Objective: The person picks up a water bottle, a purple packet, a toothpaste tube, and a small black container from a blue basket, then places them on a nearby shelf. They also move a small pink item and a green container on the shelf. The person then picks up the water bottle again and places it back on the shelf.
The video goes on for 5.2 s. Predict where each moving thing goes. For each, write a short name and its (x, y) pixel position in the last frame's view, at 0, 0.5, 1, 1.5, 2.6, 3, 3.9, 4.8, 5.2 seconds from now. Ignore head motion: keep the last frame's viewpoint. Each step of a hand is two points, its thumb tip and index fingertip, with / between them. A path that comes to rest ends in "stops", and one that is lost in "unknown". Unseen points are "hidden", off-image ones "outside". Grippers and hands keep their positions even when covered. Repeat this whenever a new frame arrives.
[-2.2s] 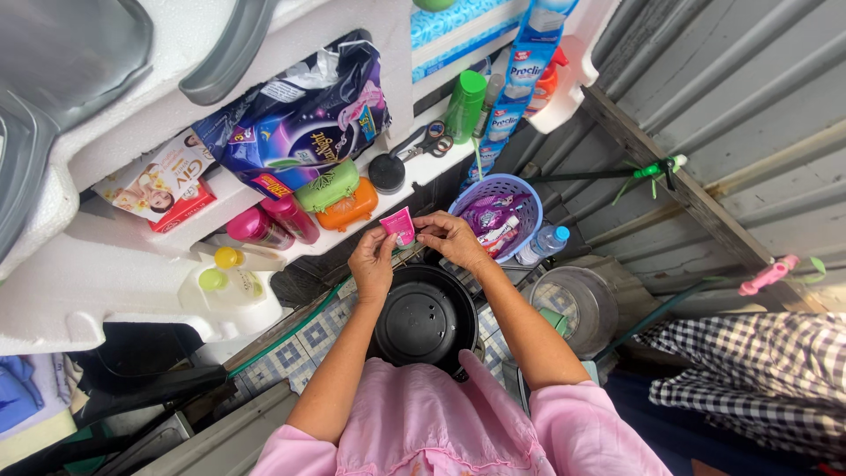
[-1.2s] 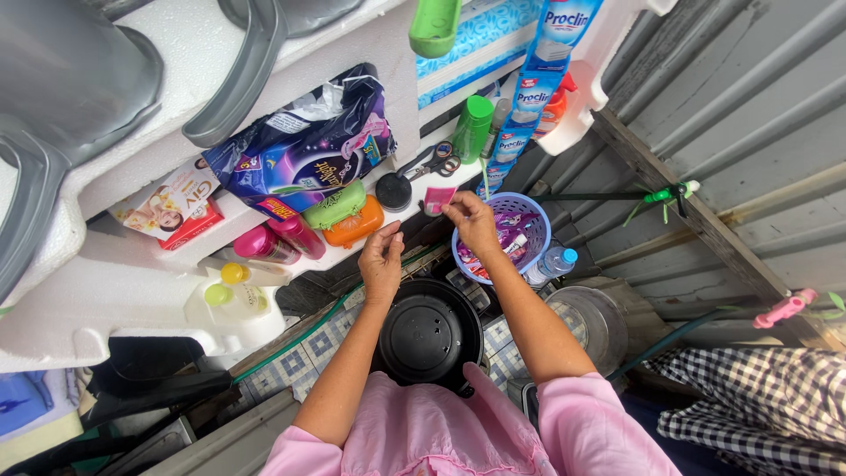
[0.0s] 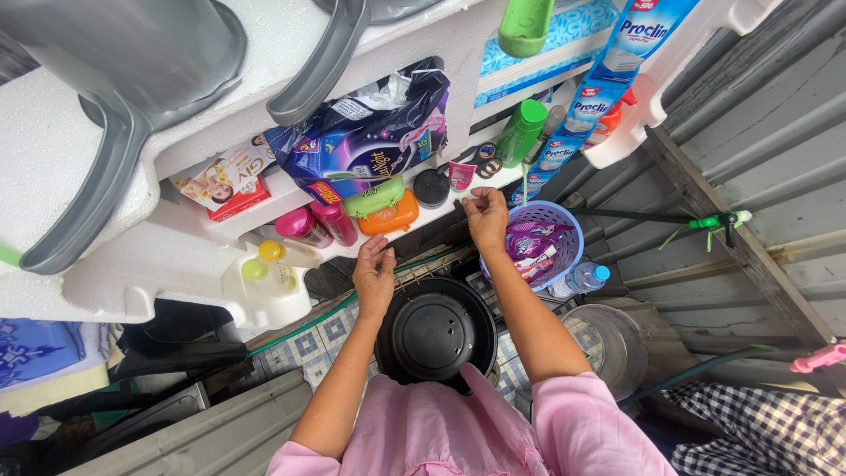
clear plastic water bottle: (579, 279) (579, 279) (579, 279) (579, 279) (579, 279) (579, 279) (579, 279) (584, 288) (601, 308)
blue bottle cap: (601, 274) (601, 274) (601, 274) (601, 274) (601, 274) (601, 274) (601, 274) (605, 288) (626, 307)
purple Boom detergent packet: (531, 242) (531, 242) (531, 242) (531, 242) (531, 242) (522, 242) (510, 245) stops
left hand: (391, 251)/(382, 236) (388, 254)/(374, 233) (394, 262)/(382, 241) (436, 300)/(433, 277) (463, 279)/(461, 267) (459, 282)/(458, 270) (516, 303)/(518, 289) (533, 298)/(534, 284) (533, 303)/(534, 285)
right hand: (463, 201)/(473, 193) (416, 231)/(414, 225) (441, 246)/(439, 236) (518, 313)/(518, 305) (533, 256)/(532, 261) (512, 251)/(516, 248) (602, 307)/(633, 296) (600, 291)/(616, 280) (619, 310)/(635, 300)

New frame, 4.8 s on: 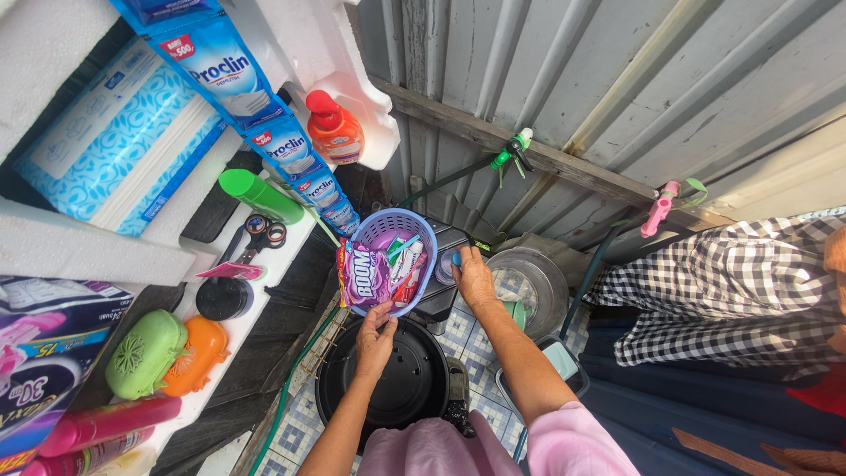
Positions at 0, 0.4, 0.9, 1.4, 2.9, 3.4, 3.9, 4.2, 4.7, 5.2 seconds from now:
clear plastic water bottle: (449, 264) (465, 280) (416, 326) (346, 369) (302, 391) (250, 381) (239, 397) (235, 403) (257, 383) (275, 387)
blue bottle cap: (457, 259) (473, 273) (464, 314) (374, 361) (291, 393) (260, 311) (224, 288) (218, 294) (225, 305) (225, 305)
left hand: (395, 318)/(390, 303) (395, 325)/(387, 307) (384, 391)/(356, 350) (308, 446)/(280, 411) (281, 471)/(256, 426) (242, 447)/(210, 426) (238, 448)/(203, 433) (233, 456)/(197, 442) (255, 452)/(217, 423) (294, 441)/(262, 410)
right hand: (452, 267)/(458, 248) (464, 285)/(472, 266) (453, 329)/(458, 311) (362, 389)/(367, 365) (285, 428)/(259, 409) (249, 327)/(246, 309) (220, 309)/(221, 298) (215, 315)/(213, 299) (268, 390)/(258, 374) (376, 336)/(382, 321)

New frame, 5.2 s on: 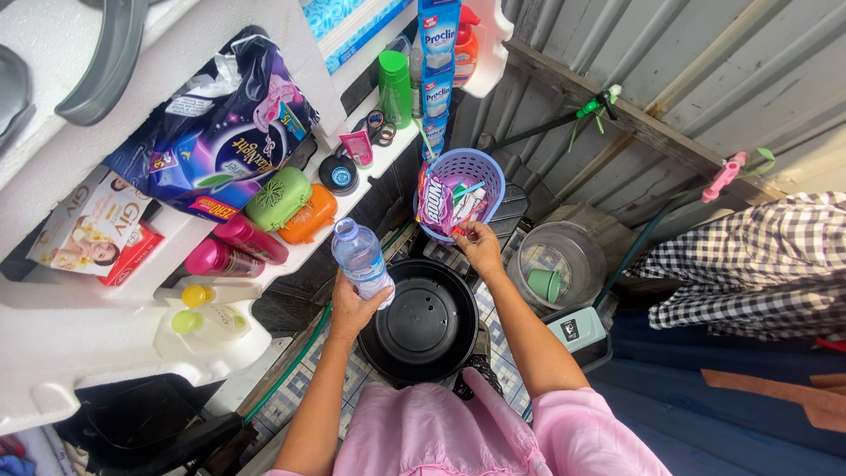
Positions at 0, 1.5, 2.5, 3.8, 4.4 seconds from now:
clear plastic water bottle: (361, 262) (384, 263) (435, 219) (427, 241) (416, 250)
purple Boom detergent packet: (435, 202) (459, 180) (493, 243) (475, 229) (515, 184)
left hand: (391, 289)/(368, 260) (412, 283)/(391, 257) (440, 272)/(443, 227) (436, 289)/(434, 242) (425, 293)/(411, 254)
right hand: (454, 236)/(460, 227) (478, 189)/(475, 187) (528, 231)/(523, 223) (508, 257)/(481, 239) (569, 205)/(552, 198)

